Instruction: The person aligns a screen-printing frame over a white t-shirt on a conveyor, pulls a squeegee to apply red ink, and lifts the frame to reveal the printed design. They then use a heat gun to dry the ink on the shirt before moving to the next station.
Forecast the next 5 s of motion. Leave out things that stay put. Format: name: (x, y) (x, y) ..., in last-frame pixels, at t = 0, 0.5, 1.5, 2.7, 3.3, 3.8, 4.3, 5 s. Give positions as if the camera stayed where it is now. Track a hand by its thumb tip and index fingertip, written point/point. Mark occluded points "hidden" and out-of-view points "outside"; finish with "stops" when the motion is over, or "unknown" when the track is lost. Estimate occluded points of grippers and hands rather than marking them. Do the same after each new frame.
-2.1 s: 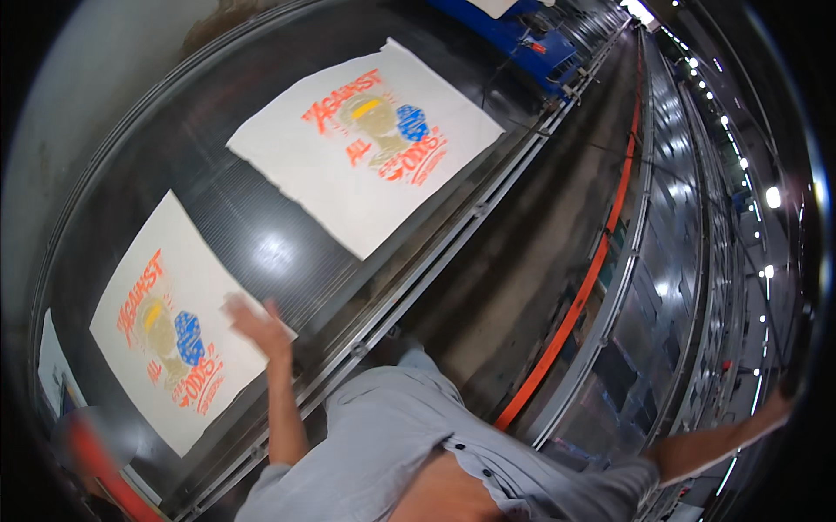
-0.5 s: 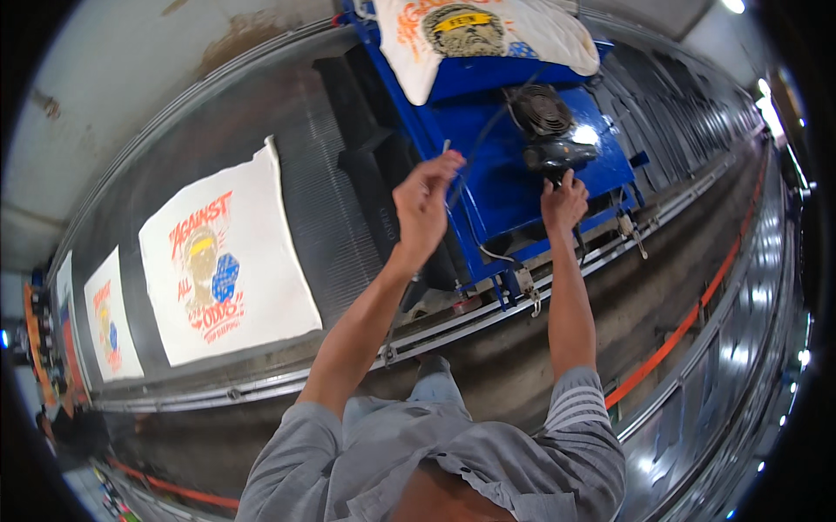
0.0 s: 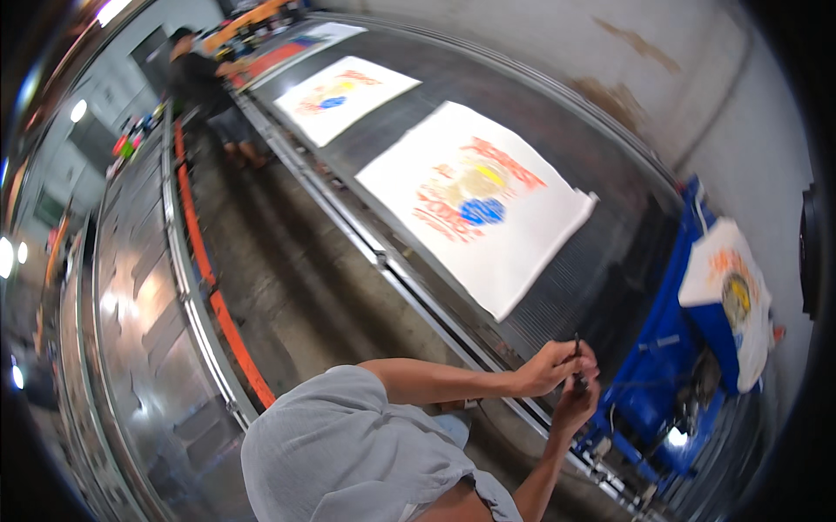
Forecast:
red-handled screwdriver: (577, 365) (321, 264) (208, 222) (167, 177) (154, 169) (171, 140) (204, 105) hidden
left hand: (588, 360)/(588, 368) (300, 257)/(299, 234) (218, 229)/(223, 229) (167, 177)/(172, 177) (154, 166)/(151, 168) (170, 141)/(170, 135) (176, 125)/(179, 122) (183, 138)/(184, 141)
right hand: (572, 377)/(588, 368) (349, 283)/(353, 281) (203, 215)/(206, 226) (158, 175)/(163, 176) (153, 166)/(155, 167) (173, 137)/(173, 139) (205, 100)/(207, 101) (198, 92)/(199, 93)

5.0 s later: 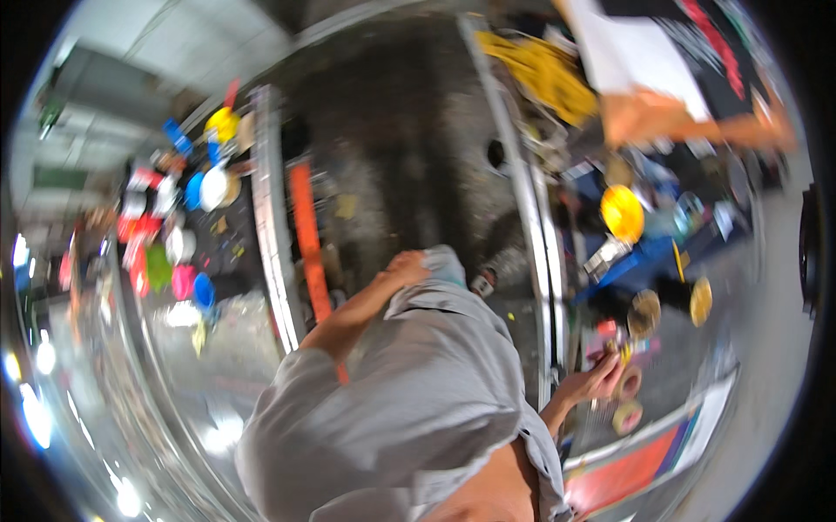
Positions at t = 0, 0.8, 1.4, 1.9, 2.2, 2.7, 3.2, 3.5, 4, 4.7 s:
purple screen-printing frame: hidden (532, 35) (532, 35) (560, 66) (532, 10) outside outside outside outside (512, 18)
left hand: (428, 272)/(423, 261) (372, 132)/(374, 130) (346, 64)/(349, 70) (321, 34)/(320, 39) outside outside outside outside outside outside
right hand: (611, 352)/(607, 346) (458, 178)/(464, 184) (470, 29)/(489, 33) (550, 74)/(561, 86) (486, 3)/(486, 11) outside outside outside/(411, 1) (410, 1)/(403, 14) (428, 18)/(426, 27)

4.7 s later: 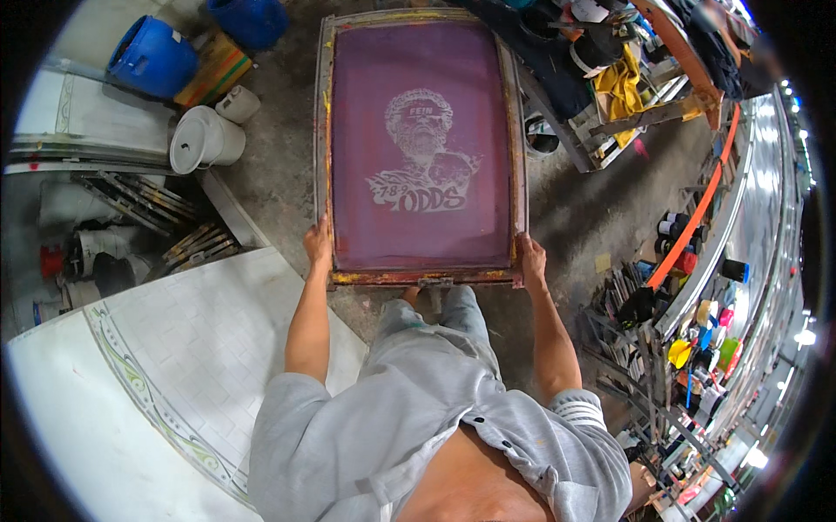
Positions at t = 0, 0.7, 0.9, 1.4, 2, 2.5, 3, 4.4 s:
black ink cup: (544, 27) (544, 27) (544, 27) (533, 37) (563, 180) (597, 271) (584, 293) (461, 276)
metal ink spatula: hidden (580, 27) (575, 31) (561, 73) (589, 247) (596, 344) (585, 364) (517, 320)
left hand: (324, 217)/(326, 233) (521, 76)/(495, 53) (534, 62)/(503, 33) (534, 57)/(513, 27) (533, 162)/(555, 159) (580, 230)/(603, 248) (578, 253)/(594, 273) (445, 230)/(465, 248)
right hand: (525, 235)/(518, 240) (603, 32)/(610, 21) (592, 36)/(594, 28) (568, 92)/(569, 79) (596, 274)/(589, 261) (591, 370)/(587, 361) (579, 384)/(580, 375) (538, 346)/(536, 329)

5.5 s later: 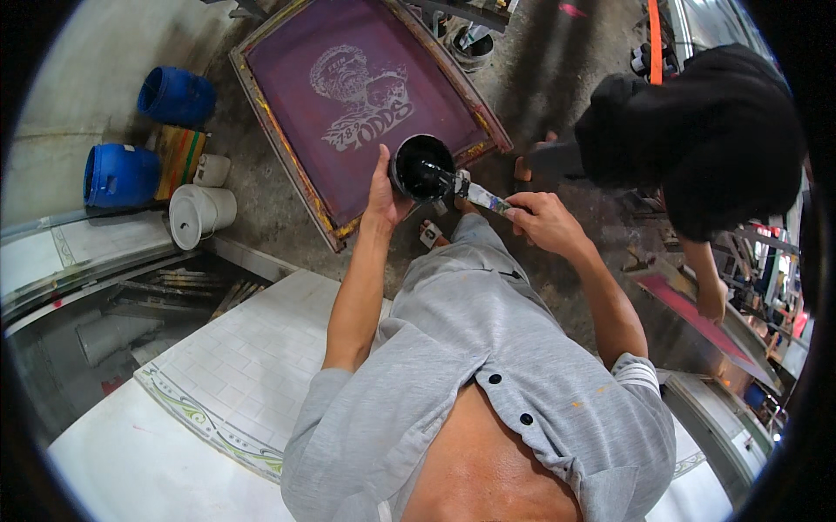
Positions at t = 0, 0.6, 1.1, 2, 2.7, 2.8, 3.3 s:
black ink cup: (422, 167) (422, 179) (450, 182) (593, 205) (611, 197) (608, 188) (517, 84)
metal ink spatula: (486, 200) (479, 205) (502, 206) (633, 243) (631, 245) (636, 233) (585, 107)
left hand: (379, 144)/(423, 146) (390, 157)/(423, 158) (423, 163)/(456, 164) (588, 181)/(602, 197) (607, 169)/(619, 185) (601, 161)/(613, 175) (494, 88)/(506, 77)
right hand: (511, 212)/(508, 212) (496, 220)/(498, 216) (517, 222)/(520, 216) (639, 259)/(635, 258) (640, 267)/(638, 258) (645, 253)/(642, 246) (605, 128)/(591, 111)

